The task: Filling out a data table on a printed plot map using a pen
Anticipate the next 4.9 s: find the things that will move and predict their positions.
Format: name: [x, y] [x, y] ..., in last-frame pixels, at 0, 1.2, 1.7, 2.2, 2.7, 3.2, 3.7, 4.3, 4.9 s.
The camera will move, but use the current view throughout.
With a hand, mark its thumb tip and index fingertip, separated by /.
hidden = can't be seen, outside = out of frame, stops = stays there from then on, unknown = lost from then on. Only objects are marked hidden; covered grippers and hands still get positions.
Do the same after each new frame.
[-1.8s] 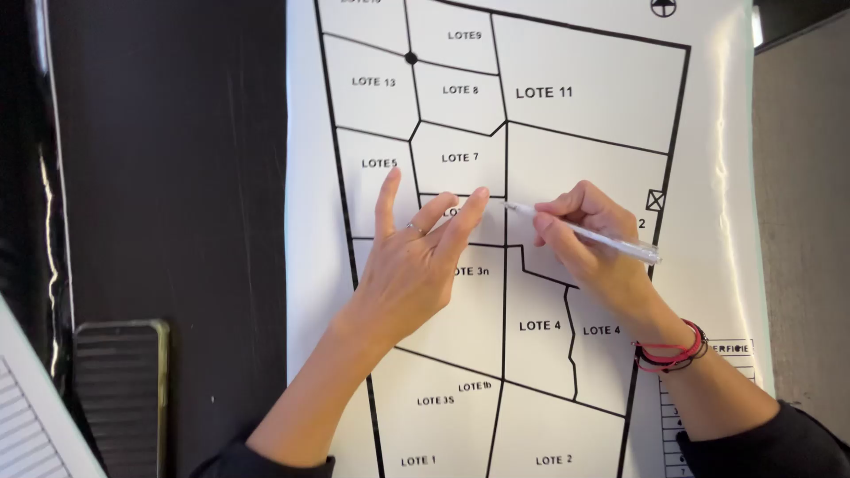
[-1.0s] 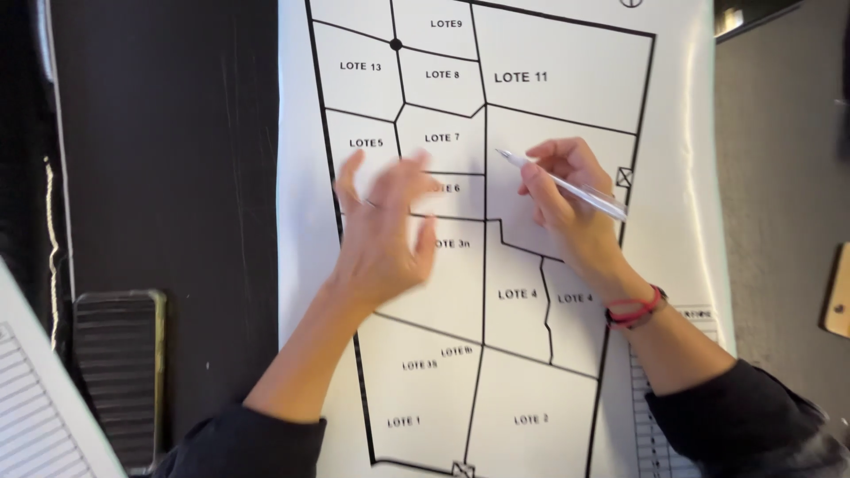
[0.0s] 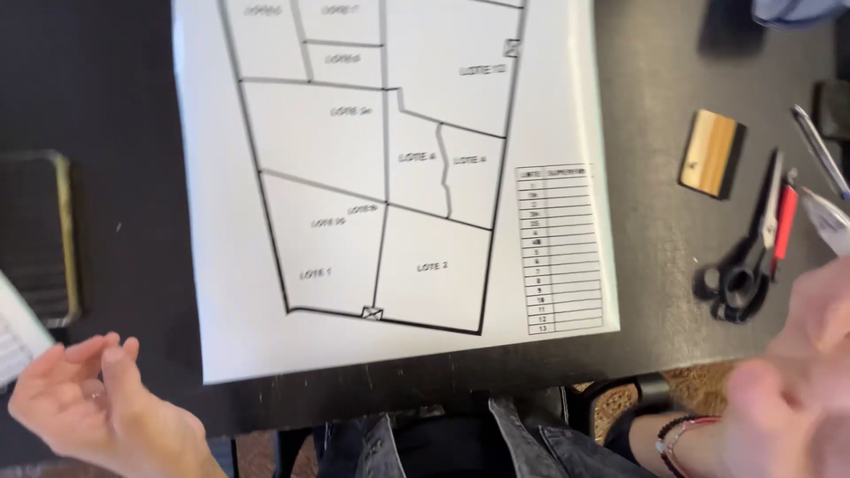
silver-white pen: hidden [625, 333] [600, 313] [687, 311] [605, 309] stops
left hand: [118, 355]/[69, 358] [169, 322]/[231, 329] [381, 324]/[384, 324] [539, 331]/[538, 320] [550, 256]/[547, 251] [548, 249]/[550, 245] stops

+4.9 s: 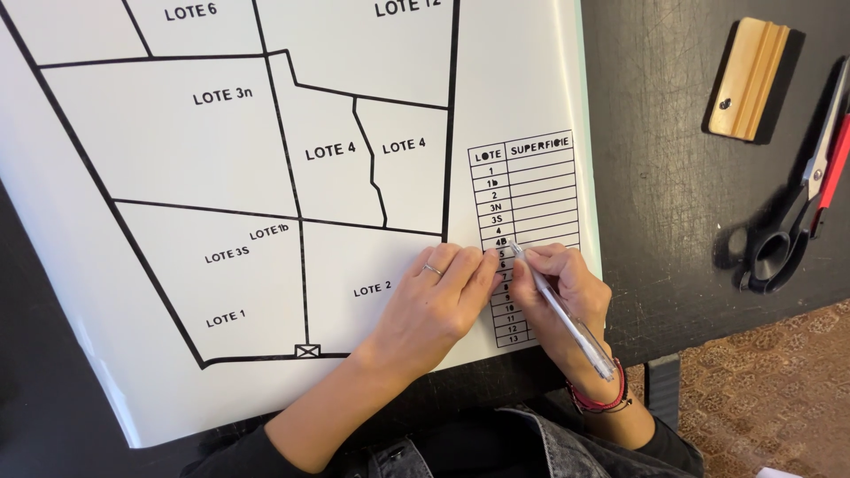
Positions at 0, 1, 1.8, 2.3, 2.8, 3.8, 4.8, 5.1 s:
silver-white pen: [562, 311] [565, 312] [558, 310] [557, 309] [580, 316] [559, 319] [553, 316] [552, 314]
left hand: [489, 262]/[493, 256] [467, 254]/[480, 244] [471, 251]/[483, 257] [473, 248]/[484, 245] [502, 262]/[505, 243] [472, 252]/[468, 236] [463, 248]/[473, 254] [460, 249]/[472, 253]

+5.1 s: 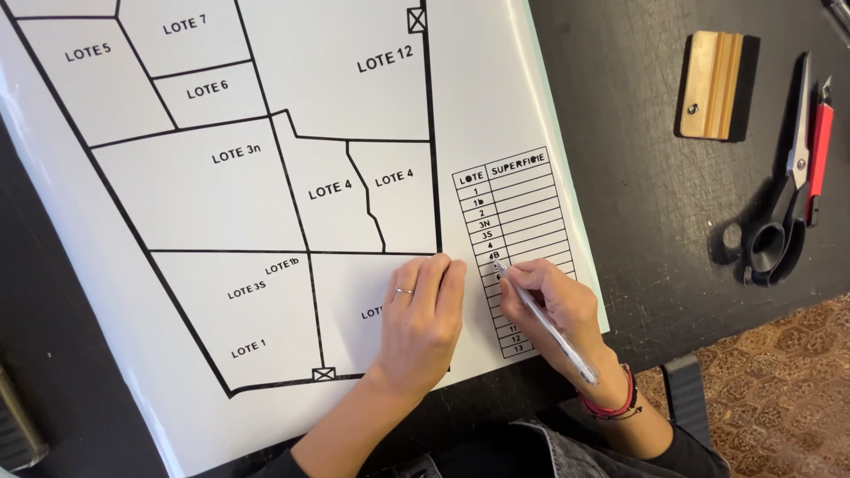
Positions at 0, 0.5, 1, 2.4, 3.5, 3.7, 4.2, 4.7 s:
silver-white pen: [546, 321] [546, 322] [545, 321] [566, 315] [551, 313] stops
left hand: [448, 265]/[460, 269] [445, 264]/[459, 267] [447, 262]/[459, 266] [489, 275]/[466, 246] [475, 269]/[468, 269] [475, 267]/[468, 269] [447, 269]/[467, 269] [445, 270]/[466, 270]
right hand: [503, 277]/[512, 284] [503, 276]/[512, 288] [499, 275]/[511, 288] [523, 269]/[537, 271] [506, 268]/[519, 271] stops

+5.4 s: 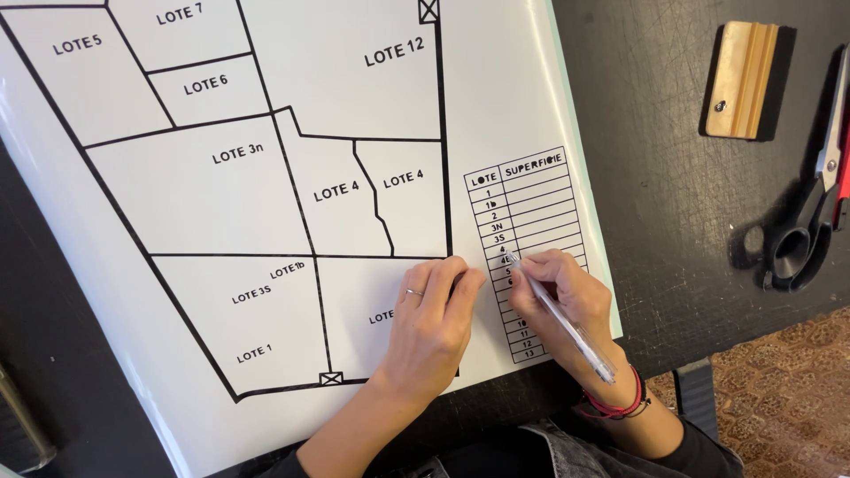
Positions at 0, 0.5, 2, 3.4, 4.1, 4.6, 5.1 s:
silver-white pen: [559, 317] [562, 317] [560, 319] [562, 319] [585, 315] [585, 313] [566, 320]
left hand: [451, 278]/[477, 278] [454, 278]/[479, 279] [479, 275]/[476, 244] [479, 272]/[479, 243] [511, 290]/[507, 254] [508, 285]/[508, 254] [492, 274]/[496, 255]
right hand: [517, 270]/[528, 271] [517, 269]/[529, 270] [511, 273]/[526, 276] [513, 271]/[526, 276] [537, 262]/[549, 268] [538, 261]/[551, 266] [516, 270]/[531, 273]

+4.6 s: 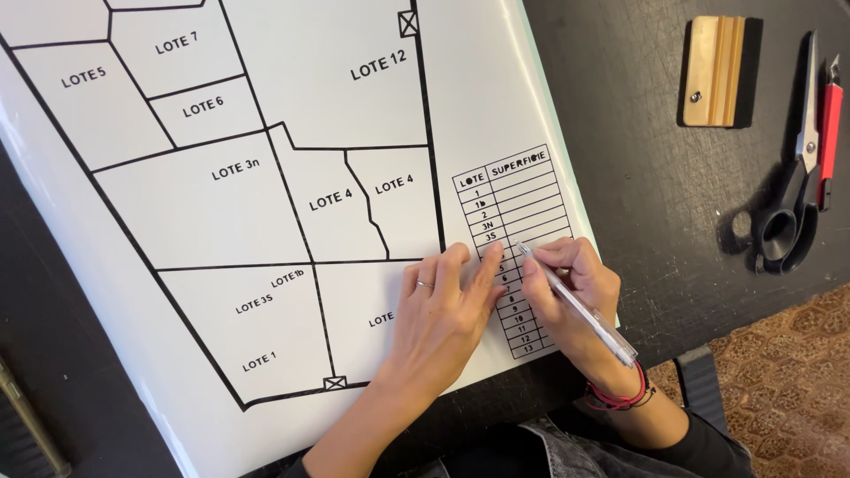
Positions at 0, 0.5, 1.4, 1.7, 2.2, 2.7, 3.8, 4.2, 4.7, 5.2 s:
silver-white pen: [576, 304] [558, 313] [568, 311] [562, 310] [561, 309] [561, 308] [559, 308] [568, 309] [605, 286] [547, 253]
left hand: [499, 281]/[497, 251] [482, 271]/[485, 252] [471, 278]/[467, 239] [460, 274]/[456, 234] [457, 273]/[455, 235] [457, 273]/[454, 236] [484, 275]/[479, 239] [482, 274]/[477, 244] [465, 277]/[465, 292] [477, 280]/[468, 284]
right hand: [527, 257]/[540, 261] [507, 267]/[522, 269] [518, 266]/[532, 268] [512, 269]/[524, 270] [513, 269]/[524, 271] [513, 269]/[523, 272] [510, 267]/[521, 269] [509, 269]/[525, 273] [531, 249]/[535, 249] [491, 221]/[500, 219]

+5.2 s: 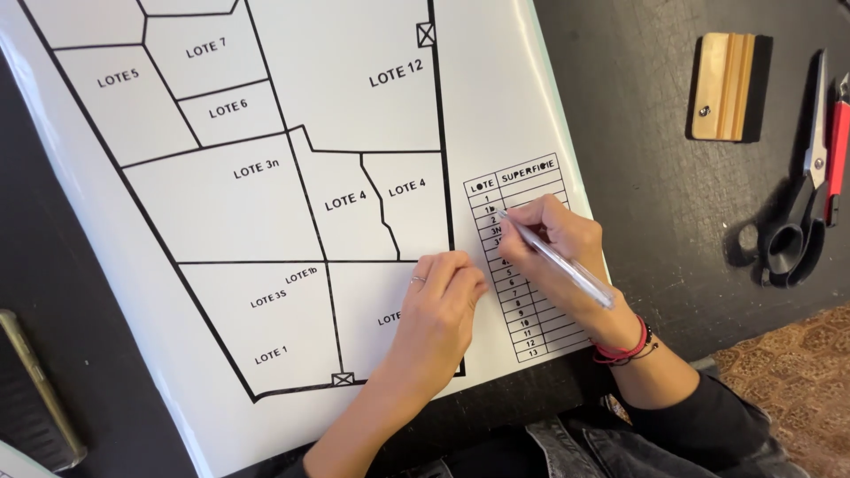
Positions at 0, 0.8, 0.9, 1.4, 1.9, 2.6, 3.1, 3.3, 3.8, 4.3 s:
left hand: [487, 283]/[479, 287] [478, 237]/[482, 233] stops

